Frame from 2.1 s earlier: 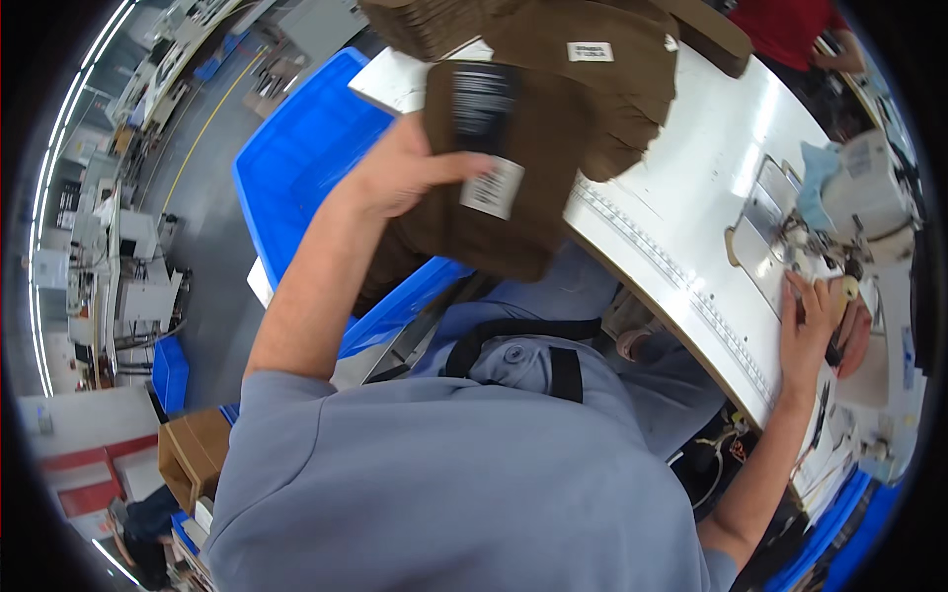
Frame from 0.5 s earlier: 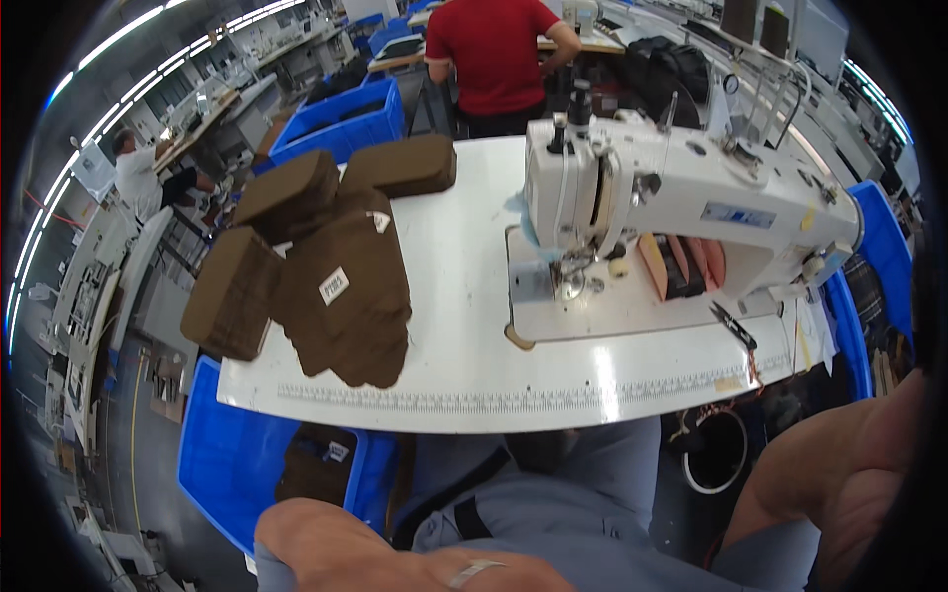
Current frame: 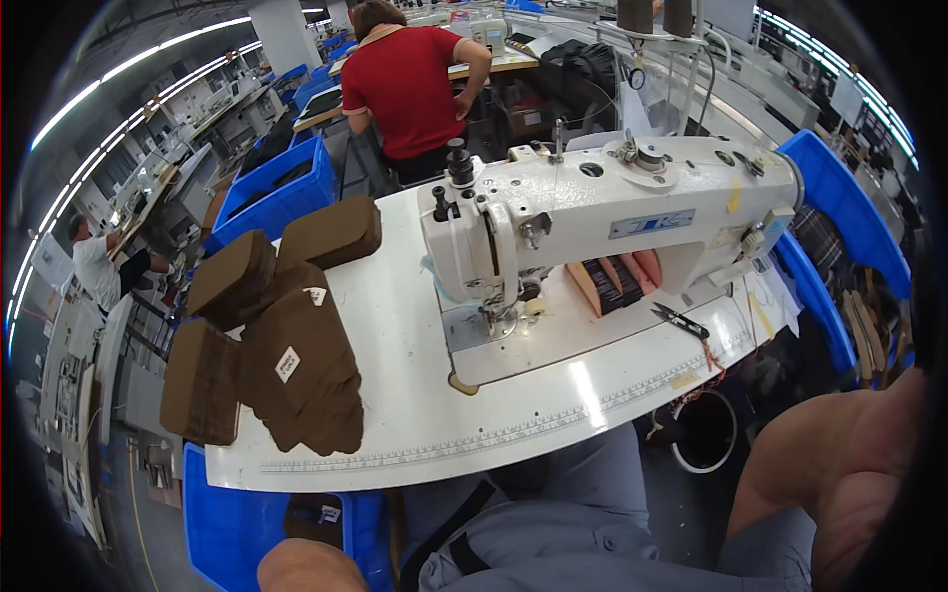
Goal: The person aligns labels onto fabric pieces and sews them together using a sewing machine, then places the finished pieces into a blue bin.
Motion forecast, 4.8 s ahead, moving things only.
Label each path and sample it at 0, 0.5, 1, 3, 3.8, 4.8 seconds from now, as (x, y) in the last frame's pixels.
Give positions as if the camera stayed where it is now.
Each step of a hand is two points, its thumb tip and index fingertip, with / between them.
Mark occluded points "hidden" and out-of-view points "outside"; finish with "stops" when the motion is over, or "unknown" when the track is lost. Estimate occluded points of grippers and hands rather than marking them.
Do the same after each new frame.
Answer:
left hand: (504, 245)/(470, 170) (452, 554)/(438, 467) (442, 585)/(434, 513) (262, 587)/(200, 519) (462, 330)/(463, 315) (491, 354)/(487, 345)
right hand: (745, 497)/(867, 343) (761, 487)/(876, 312) (767, 483)/(874, 306) (554, 397)/(546, 370) (548, 389)/(545, 374) (555, 388)/(556, 368)

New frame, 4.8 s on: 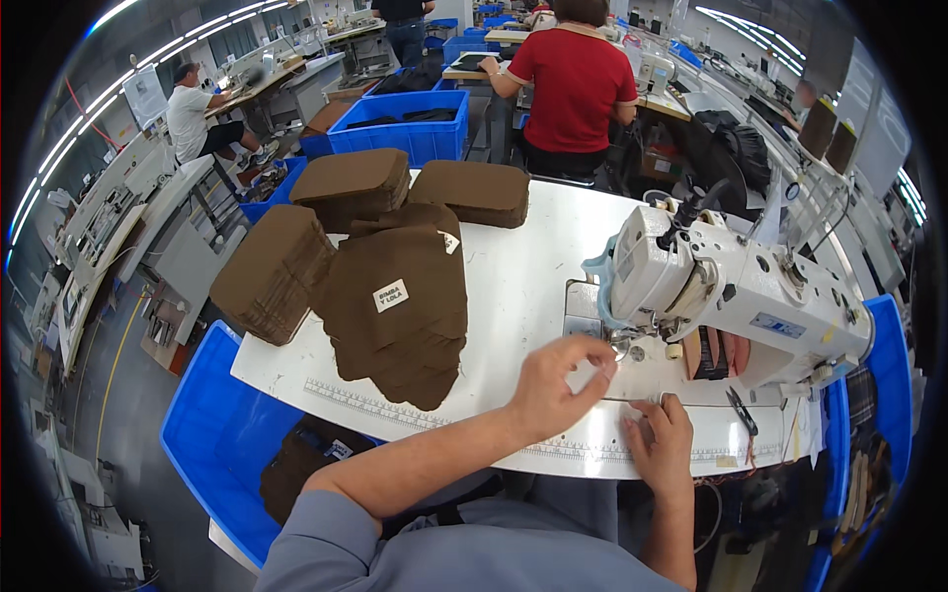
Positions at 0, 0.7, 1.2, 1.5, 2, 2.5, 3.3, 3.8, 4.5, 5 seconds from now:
plain brown rounded fabric panel: (470, 184) (483, 187) (474, 185) (481, 185) (489, 140) (520, 425) (543, 417) (529, 409) stops
left hand: (609, 373)/(610, 364) (477, 195)/(474, 189) (483, 198)/(468, 193) (475, 203)/(471, 197) (468, 163)/(468, 167) (560, 467)/(580, 409) (541, 425)/(540, 354) (428, 325)/(429, 276) (397, 299)/(396, 273) (391, 279)/(388, 272)
right hand: (628, 424)/(638, 407) (604, 452)/(614, 432) (609, 440)/(619, 428) (615, 433)/(622, 425) (616, 431)/(623, 424) (619, 428)/(630, 404) (578, 442)/(599, 383) (578, 446)/(599, 387) (597, 436)/(608, 393) (601, 432)/(610, 396)

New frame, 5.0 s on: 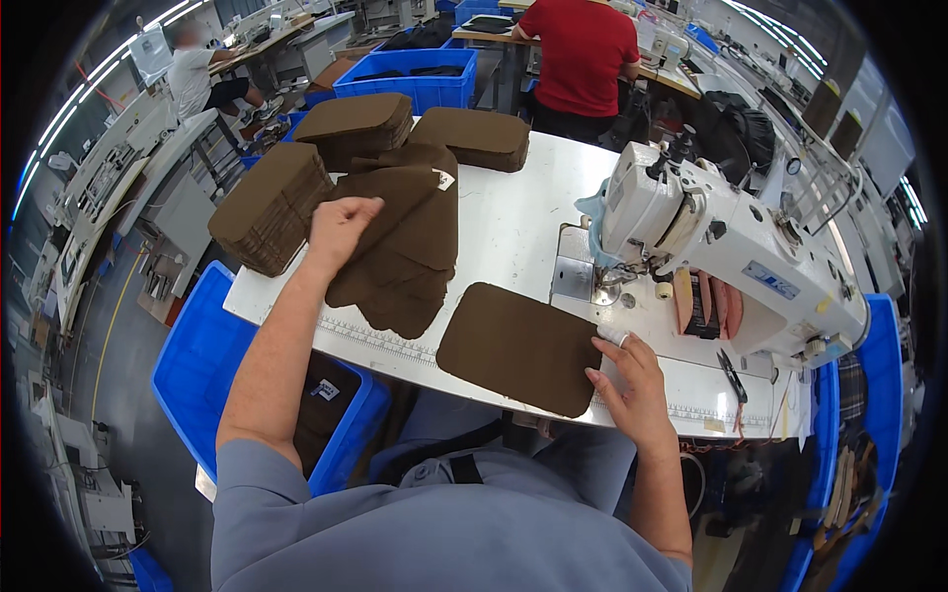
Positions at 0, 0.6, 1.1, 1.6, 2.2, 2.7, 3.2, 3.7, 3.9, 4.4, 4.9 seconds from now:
plain brown rounded fabric panel: (520, 349) (538, 343) stops
brown fabric pocket piece with white brand label: (385, 219) (544, 321) (372, 124) (381, 221) (531, 357) (578, 415) (601, 405) (610, 436) (586, 457) (635, 483) (589, 484)
brown fabric pocket piece with white brand label: hidden hidden hidden (364, 197) (361, 216) stops
left hand: (387, 213)/(384, 208) (514, 348)/(508, 341) (343, 104)/(339, 97) (377, 250)/(366, 243) (552, 461)/(559, 432) (525, 418)/(540, 388) (561, 444)/(568, 385) (533, 412)/(529, 403) (524, 380)/(525, 353) (567, 440)/(585, 411) (578, 370)/(572, 326)
right hand: (588, 377)/(599, 340) (608, 336)/(536, 330) (584, 390)/(530, 382) (591, 403)/(555, 391) (572, 370)/(546, 350) (583, 434)/(562, 407) (596, 437)/(611, 422) (593, 430)/(598, 414) (573, 416)/(577, 403) (657, 431)/(675, 407) (614, 458)/(630, 437)

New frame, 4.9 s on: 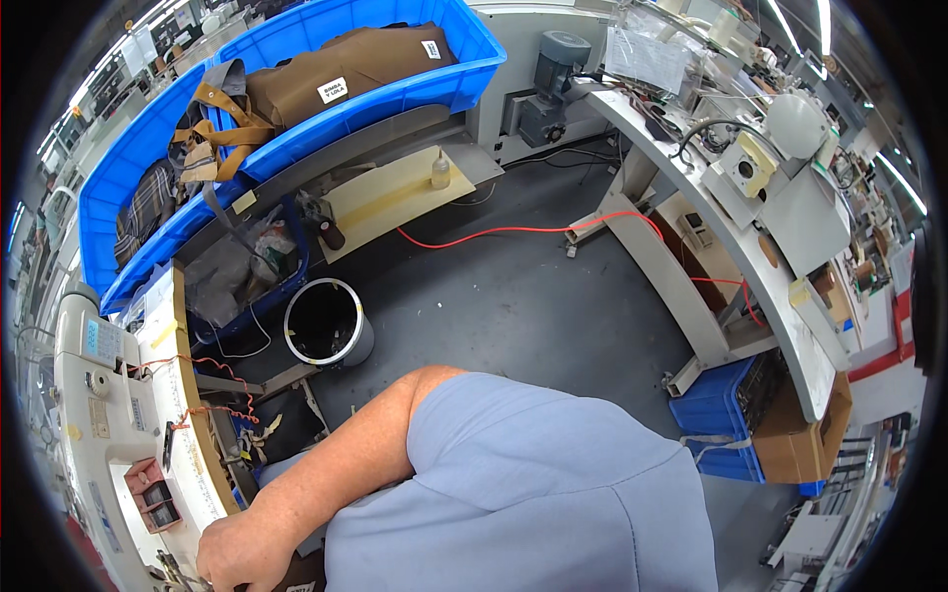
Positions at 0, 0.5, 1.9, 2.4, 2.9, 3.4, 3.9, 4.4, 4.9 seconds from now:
brown fabric pocket piece with white brand label: (296, 579) (295, 563) (295, 566) outside outside outside (285, 591) stops
left hand: outside (245, 584)/(227, 583) outside outside/(265, 582) outside outside outside outside outside
right hand: outside outside/(243, 586) outside/(242, 573) outside outside/(249, 591) (261, 590)/(256, 584) (263, 588)/(259, 580) (268, 582)/(259, 575) (256, 566)/(254, 559)

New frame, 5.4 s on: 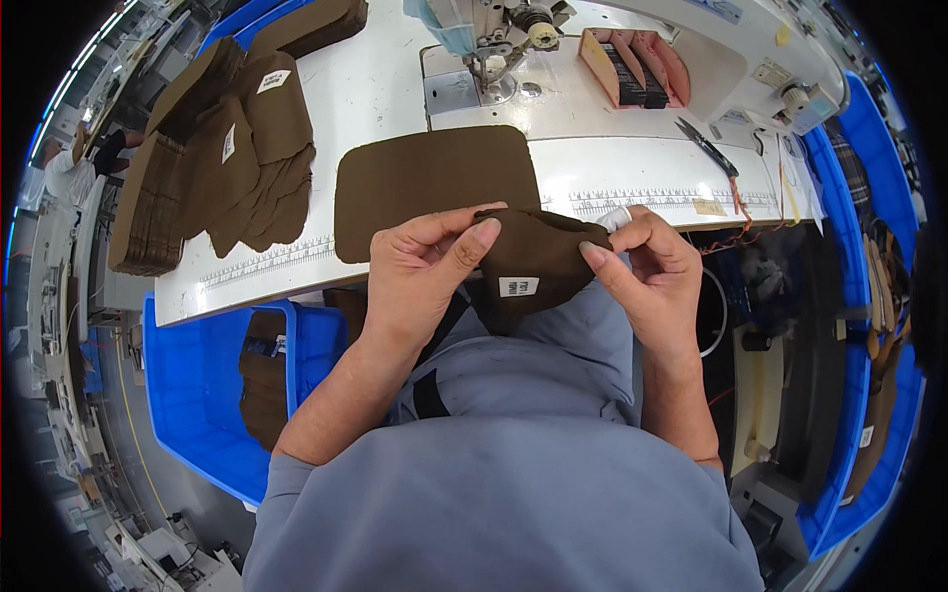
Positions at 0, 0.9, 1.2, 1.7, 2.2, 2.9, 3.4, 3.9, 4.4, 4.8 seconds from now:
brown fabric pocket piece with white brand label: (529, 266) (531, 267) (531, 265) (527, 265) (503, 266) (441, 207) (449, 199) (452, 198) (451, 202) (441, 202)
left hand: (485, 231)/(493, 206) (477, 230)/(489, 211) (479, 234)/(488, 212) (475, 234)/(484, 214) (451, 224)/(451, 214) (511, 154)/(506, 151) (498, 154)/(491, 150) (497, 151)/(491, 149) (497, 152)/(487, 150) (508, 151)/(499, 140)
right hand: (583, 255)/(603, 256) (586, 247)/(620, 232) (589, 250)/(619, 223) (588, 248)/(610, 211) (570, 246)/(572, 207) (542, 240)/(527, 220) (545, 228)/(539, 207) (551, 220)/(545, 196) (554, 216)/(549, 195) (552, 220)/(551, 206)

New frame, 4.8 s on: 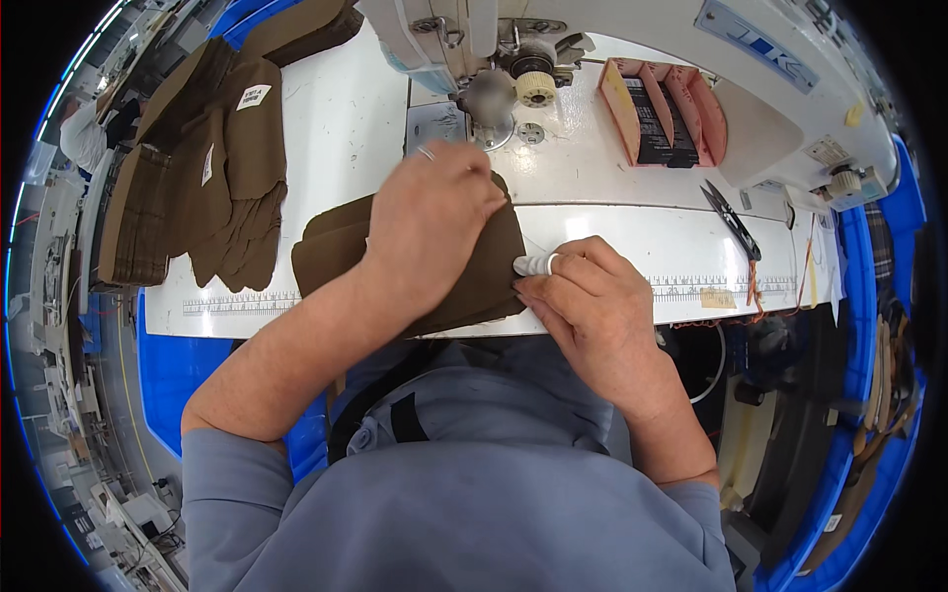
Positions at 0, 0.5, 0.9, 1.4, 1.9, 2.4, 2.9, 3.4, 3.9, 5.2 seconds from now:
plain brown rounded fabric panel: (406, 250) (369, 189) (369, 152) (370, 152) (368, 154) (368, 156) (363, 158) (366, 159) (378, 151) (366, 130)
brown fabric pocket piece with white brand label: (412, 266) (384, 211) (384, 181) (383, 179) (378, 174) (379, 172) (378, 172) (380, 174) (381, 175) (382, 151)
left hand: (496, 207)/(487, 193) (462, 191)/(466, 149) (458, 169)/(470, 131) (462, 167)/(473, 128) (447, 224)/(455, 201) (451, 206)/(460, 189) (452, 197)/(452, 190) (449, 206)/(463, 189) (447, 221)/(461, 208) (412, 187)/(470, 184)
right hand: (533, 299)/(533, 286) (505, 258)/(497, 235) (491, 232)/(489, 210) (494, 229)/(492, 212) (503, 218)/(490, 197) (496, 214)/(491, 193) (488, 203)/(492, 189) (493, 195)/(494, 182) (492, 266)/(480, 227) (507, 201)/(495, 182)

